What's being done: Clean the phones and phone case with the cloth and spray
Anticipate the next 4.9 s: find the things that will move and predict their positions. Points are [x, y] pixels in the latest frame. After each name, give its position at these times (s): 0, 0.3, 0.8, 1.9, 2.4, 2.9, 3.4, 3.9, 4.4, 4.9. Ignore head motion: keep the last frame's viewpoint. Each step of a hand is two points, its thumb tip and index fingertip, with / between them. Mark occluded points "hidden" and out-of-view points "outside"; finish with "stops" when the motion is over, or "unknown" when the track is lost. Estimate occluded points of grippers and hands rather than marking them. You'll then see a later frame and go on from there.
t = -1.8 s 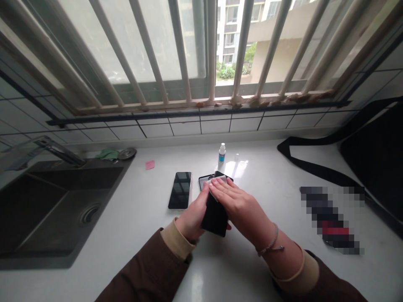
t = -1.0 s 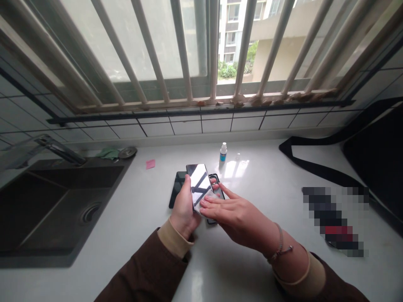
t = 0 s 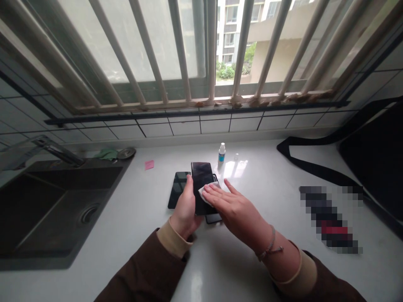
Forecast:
black smartphone: [204, 188] [200, 186] [199, 185] [218, 214] [205, 190] [186, 188] [173, 182] [215, 205] [218, 220] [217, 222]
light grey cleaning cloth: [208, 192] [202, 200] [201, 203] [229, 178] [219, 185] [215, 205] [207, 222] [235, 182] [222, 183] [222, 186]
left hand: [193, 176]/[214, 177] [191, 176]/[212, 178] [187, 175]/[210, 178] [215, 188]/[232, 202] [196, 178]/[210, 178] [172, 175]/[194, 176] [177, 176]/[184, 176] [212, 184]/[232, 194] [228, 197]/[234, 224] [224, 194]/[232, 226]
right hand: [218, 202]/[200, 196] [214, 212]/[196, 208] [212, 214]/[195, 210] [232, 184]/[224, 175] [222, 191]/[214, 182] [213, 194]/[203, 192] [210, 209]/[201, 218] [237, 177]/[230, 174] [230, 188]/[218, 178] [227, 188]/[217, 182]

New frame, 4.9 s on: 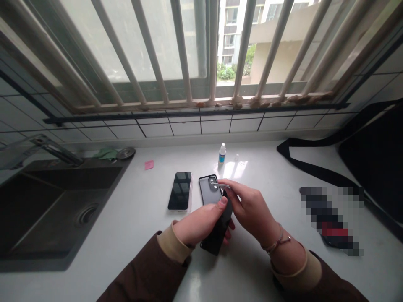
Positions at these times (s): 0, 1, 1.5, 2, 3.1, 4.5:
black smartphone: [218, 223] [202, 186] [195, 192] [191, 189] [211, 200] [213, 202]
light grey cleaning cloth: [222, 186] [203, 203] [199, 207] [207, 200] [225, 189] [235, 176]
left hand: [225, 195]/[233, 227] [201, 177]/[213, 186] [181, 177]/[202, 178] [180, 176]/[199, 173] [196, 180]/[219, 183] [202, 180]/[219, 185]
right hand: [228, 189]/[218, 183] [213, 221]/[201, 224] [211, 227]/[200, 230] [219, 217]/[207, 219] [228, 183]/[219, 182] [236, 172]/[245, 162]

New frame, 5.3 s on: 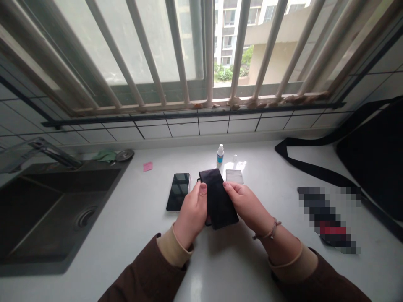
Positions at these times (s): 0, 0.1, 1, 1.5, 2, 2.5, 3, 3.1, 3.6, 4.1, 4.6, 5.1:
black smartphone: [218, 199] [223, 193] [220, 199] [220, 199] [219, 199] [223, 205] [221, 218] [219, 222] [220, 231] [197, 200] [197, 195] [200, 202]
black phone case: [208, 206] [210, 202] [211, 204] [219, 201] [219, 200] [222, 207] [221, 221] [219, 226] [220, 234] [196, 203] [196, 198] [200, 204]
left hand: [206, 183]/[215, 187] [207, 185]/[210, 188] [205, 200]/[208, 196] [216, 193]/[215, 199] [213, 187]/[213, 199] [216, 190]/[217, 200] [212, 191]/[215, 205] [212, 194]/[214, 207] [210, 193]/[215, 211] [176, 179]/[186, 192] [171, 180]/[185, 183] [182, 180]/[194, 186]
right hand: [222, 182]/[218, 195] [228, 179]/[223, 191] [226, 186]/[225, 190] [227, 186]/[224, 187] [226, 185]/[222, 187] [229, 176]/[226, 193] [221, 183]/[225, 198] [218, 187]/[225, 201] [219, 185]/[223, 205] [218, 193]/[224, 228] [207, 222]/[208, 209] [211, 209]/[209, 202]

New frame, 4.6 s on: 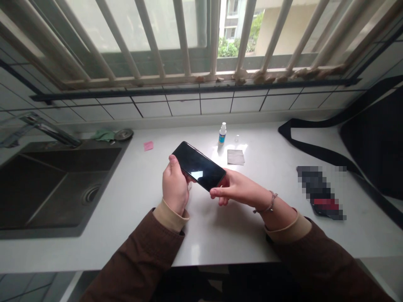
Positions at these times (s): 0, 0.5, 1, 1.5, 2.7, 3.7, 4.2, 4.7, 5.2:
black smartphone: [199, 167] [202, 173] [216, 188] [223, 183] [223, 187] stops
silver-edged smartphone: [180, 167] [180, 167] [180, 167] [184, 166] [215, 171] [217, 191] [200, 166] [205, 163] [204, 162]
black phone case: [199, 168] [202, 174] [216, 189] [223, 184] [223, 188] stops
left hand: [172, 155]/[186, 159] [183, 156]/[195, 163] [203, 162]/[206, 179] [193, 169]/[177, 157] [219, 182]/[216, 167] [204, 162]/[208, 173] [179, 153]/[183, 159] [182, 152]/[189, 157] [181, 152]/[187, 157]
right hand: [208, 192]/[209, 183] [212, 181]/[210, 176] [217, 169]/[217, 175] [224, 166]/[228, 175] [223, 157]/[224, 171] [218, 164]/[220, 180] [218, 164]/[221, 188] [209, 177]/[214, 192] [209, 178]/[212, 193]

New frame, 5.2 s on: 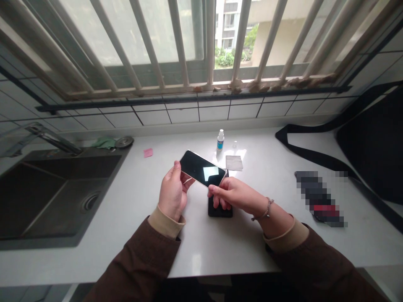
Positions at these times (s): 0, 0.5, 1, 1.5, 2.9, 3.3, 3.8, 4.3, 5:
black smartphone: [220, 196] [220, 196] [220, 196] [219, 192] [219, 173] stops
silver-edged smartphone: [203, 169] [200, 174] [189, 179] [191, 185] [190, 174] stops
black phone case: [220, 197] [220, 197] [220, 197] [219, 193] [219, 174] stops
left hand: [180, 159]/[187, 164] [197, 165]/[191, 163] [197, 175]/[176, 158] [200, 181]/[179, 161] [198, 170]/[181, 159] [198, 168]/[185, 162] [200, 169]/[188, 165] [178, 137]/[173, 141] [193, 157]/[191, 159]
right hand: [207, 185]/[211, 200] [206, 192]/[214, 195] [210, 218]/[204, 193] [219, 224]/[207, 200] [218, 195]/[208, 182] [219, 178]/[216, 172] [235, 155]/[234, 157] [236, 151]/[236, 154] [232, 145]/[229, 143]

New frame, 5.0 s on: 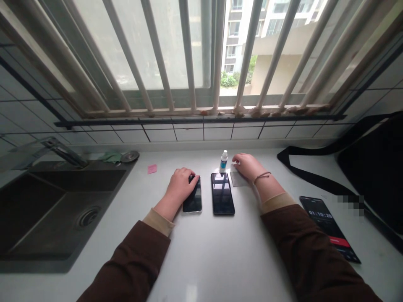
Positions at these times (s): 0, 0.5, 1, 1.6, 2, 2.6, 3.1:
small white spray bottle with blue label: [224, 161] [224, 161] [215, 167] [205, 177] [202, 178] [200, 171] [195, 161]
small clear bottle cap: [235, 162] [226, 150] [219, 162] [208, 168] [200, 169] [202, 162] [194, 154]
left hand: [198, 176]/[195, 177] [196, 173]/[196, 176] [211, 182]/[207, 169] [210, 181]/[208, 175] [208, 180]/[205, 171] [205, 175]/[204, 169] [201, 168]/[198, 164]
right hand: [235, 165]/[233, 162] [226, 154]/[223, 147] [220, 160]/[220, 158] [206, 165]/[214, 162] [201, 167]/[208, 166] [202, 168]/[202, 153] [229, 160]/[229, 156]

